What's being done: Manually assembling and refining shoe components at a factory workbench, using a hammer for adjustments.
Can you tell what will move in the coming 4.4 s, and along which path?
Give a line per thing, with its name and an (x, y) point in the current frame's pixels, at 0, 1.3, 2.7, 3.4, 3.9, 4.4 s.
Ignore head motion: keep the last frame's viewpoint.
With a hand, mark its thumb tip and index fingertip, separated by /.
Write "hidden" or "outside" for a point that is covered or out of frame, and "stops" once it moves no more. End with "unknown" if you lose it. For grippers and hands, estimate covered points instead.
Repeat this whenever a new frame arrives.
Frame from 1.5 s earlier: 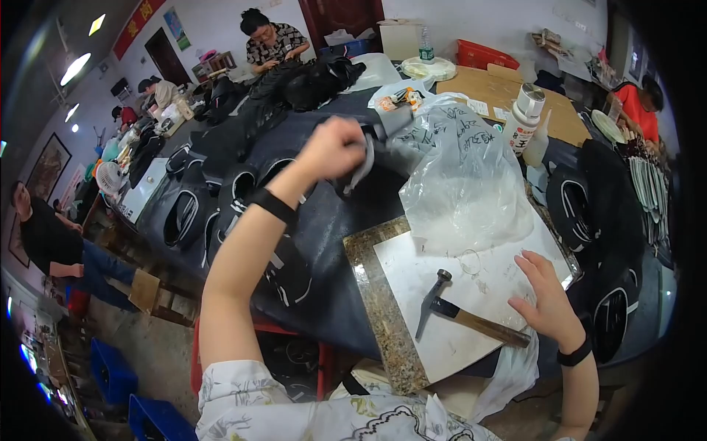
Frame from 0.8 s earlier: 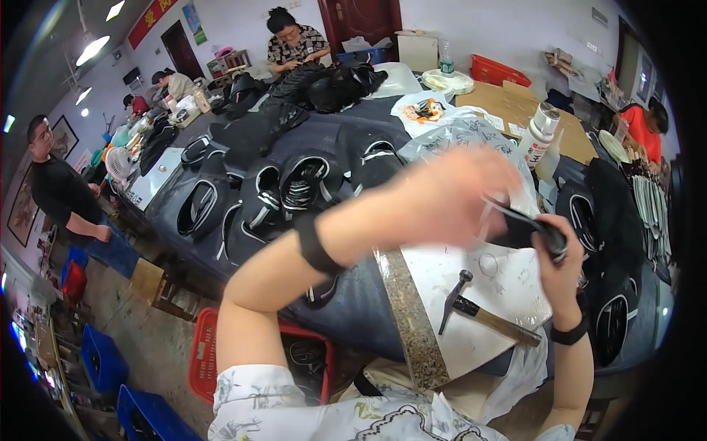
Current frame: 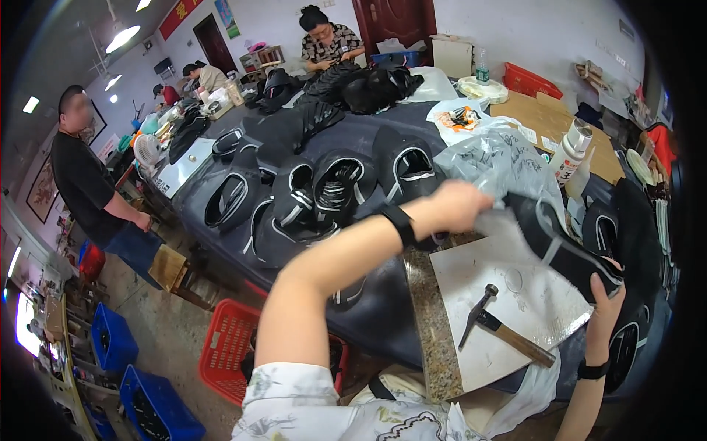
black shoe upper with grey trim: (561, 248) (565, 261) (474, 347) (481, 392) (447, 382) (395, 408)
large stack of black shoe uppers: (285, 223) (343, 233) (324, 217) stops
small stack of black shoe uppers: (342, 185) (363, 184) (368, 180) stops
left hand: (468, 215)/(479, 210) (340, 161)/(331, 151) (482, 368)/(496, 332) (484, 411)/(488, 392) (476, 386)/(467, 380) (402, 399)/(401, 391)
right hand: (596, 277)/(602, 260) (587, 275)/(592, 259) (498, 339)/(505, 335) (514, 383)/(536, 363) (498, 363)/(504, 365) (440, 368)/(438, 366)

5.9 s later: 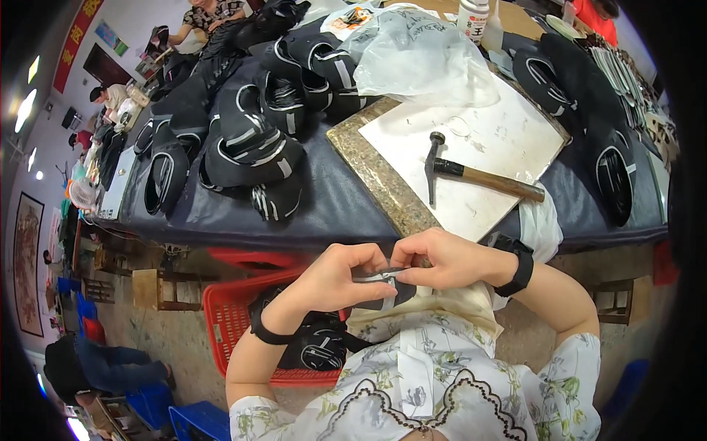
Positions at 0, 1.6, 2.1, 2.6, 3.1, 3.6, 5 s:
black shoe upper with grey trim: (387, 289) (408, 293) (436, 275) (441, 273) (437, 276) (435, 277) (447, 279)
left hand: (389, 291)/(382, 278) (403, 289)/(397, 283) (429, 274)/(427, 259) (425, 274)/(422, 257) (426, 276)/(426, 263) (423, 276)/(422, 266) (428, 282)/(433, 264)
right hand: (403, 280)/(402, 274) (419, 281)/(416, 275) (446, 273)/(450, 261) (443, 266)/(441, 255) (442, 269)/(438, 261) (446, 269)/(442, 261) (454, 272)/(452, 261)

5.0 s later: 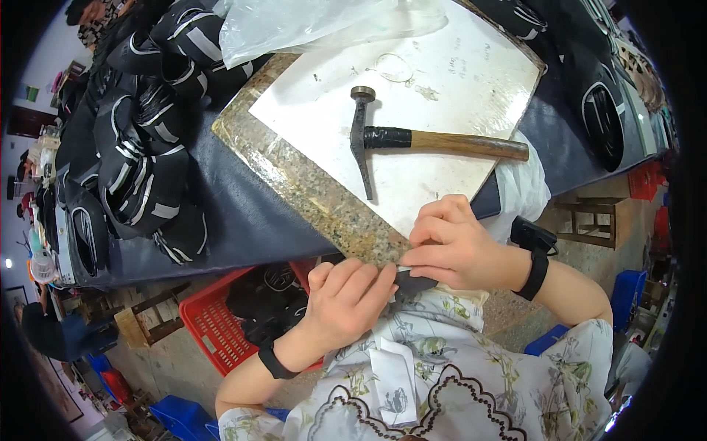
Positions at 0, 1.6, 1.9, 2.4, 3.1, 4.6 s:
black shoe upper with grey trim: (411, 284) (430, 292) (430, 289) (425, 281) (402, 279) (415, 280)
left hand: (388, 288)/(390, 270) (390, 310)/(395, 303) (394, 299)/(396, 298) (403, 299)/(388, 264) (390, 283)/(375, 261) (381, 294)/(395, 268)
right hand: (419, 272)/(414, 262) (418, 307)/(407, 296) (416, 304)/(407, 297) (423, 285)/(408, 279) (406, 269)/(396, 260) (423, 272)/(422, 263)

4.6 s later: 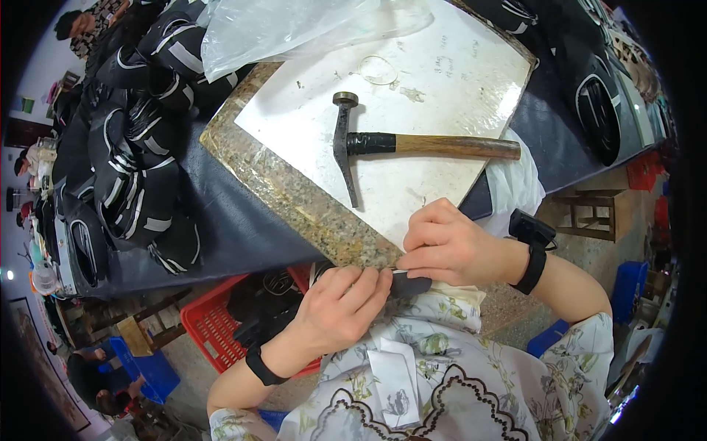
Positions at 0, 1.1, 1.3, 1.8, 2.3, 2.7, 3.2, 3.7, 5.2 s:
black shoe upper with grey trim: (407, 284) (400, 288) (398, 289) (403, 285) (402, 288) (390, 290) stops
left hand: (373, 299)/(385, 274) (376, 294)/(376, 276) (377, 296)/(376, 279) (377, 296)/(378, 276) (375, 297)/(381, 275) (373, 293)/(371, 277) (380, 295)/(376, 283) (375, 294)/(370, 279) (365, 290)/(368, 273)
right hand: (415, 277)/(413, 268) (419, 277)/(407, 270) (420, 279)/(403, 272) (437, 272)/(418, 268) (430, 280)/(410, 271) (419, 280)/(398, 273) (413, 278)/(387, 276) (398, 288)/(385, 277) (420, 276)/(394, 271)

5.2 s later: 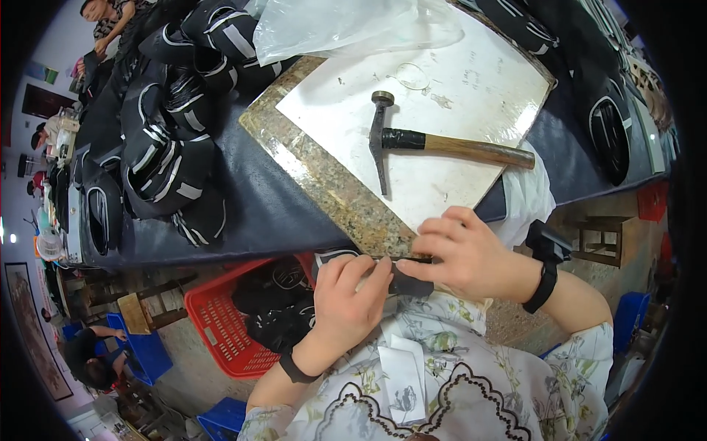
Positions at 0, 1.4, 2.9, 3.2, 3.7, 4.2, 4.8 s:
black shoe upper with grey trim: (402, 281) (360, 267) (356, 269) (398, 278) (345, 331) (334, 231) (361, 243)
wooden-handled hammer: (439, 143) (433, 265) (439, 273) (436, 255) (445, 107) stops
left hand: (382, 279)/(388, 261) (390, 287)/(386, 273) (393, 289)/(389, 277) (387, 280)/(384, 254) (296, 362)/(279, 350) (304, 228)/(330, 215) (340, 250)/(348, 246)
right hand: (436, 268)/(413, 260) (440, 278)/(458, 254) (444, 278)/(466, 258) (449, 261)/(461, 239) (404, 109)/(409, 83) (358, 223)/(337, 193) (359, 232)/(345, 207)

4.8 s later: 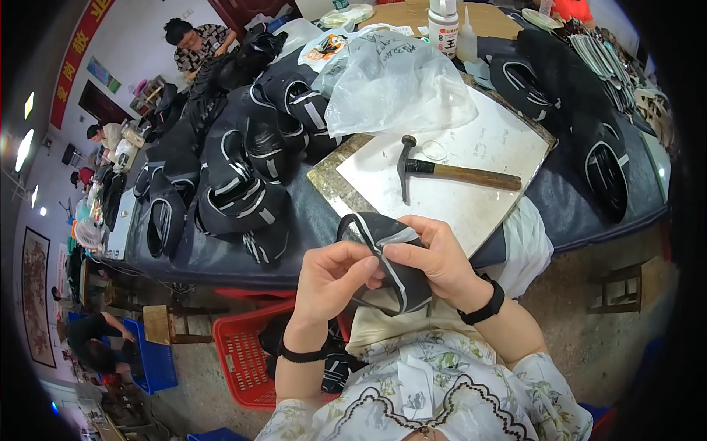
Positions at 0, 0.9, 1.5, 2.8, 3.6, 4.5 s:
black shoe upper with grey trim: (389, 259) (391, 250) (388, 258) (409, 278) (402, 271) (400, 229)
left hand: (374, 262)/(380, 261) (373, 244)/(378, 252) (371, 245)/(375, 252) (381, 230)/(382, 235) (382, 223)/(379, 226) (367, 206)/(381, 191)
right hand: (388, 248)/(380, 236) (392, 237)/(388, 222) (389, 250)/(385, 232) (414, 219)/(410, 218) (423, 231)/(420, 232) (404, 198)/(385, 206)

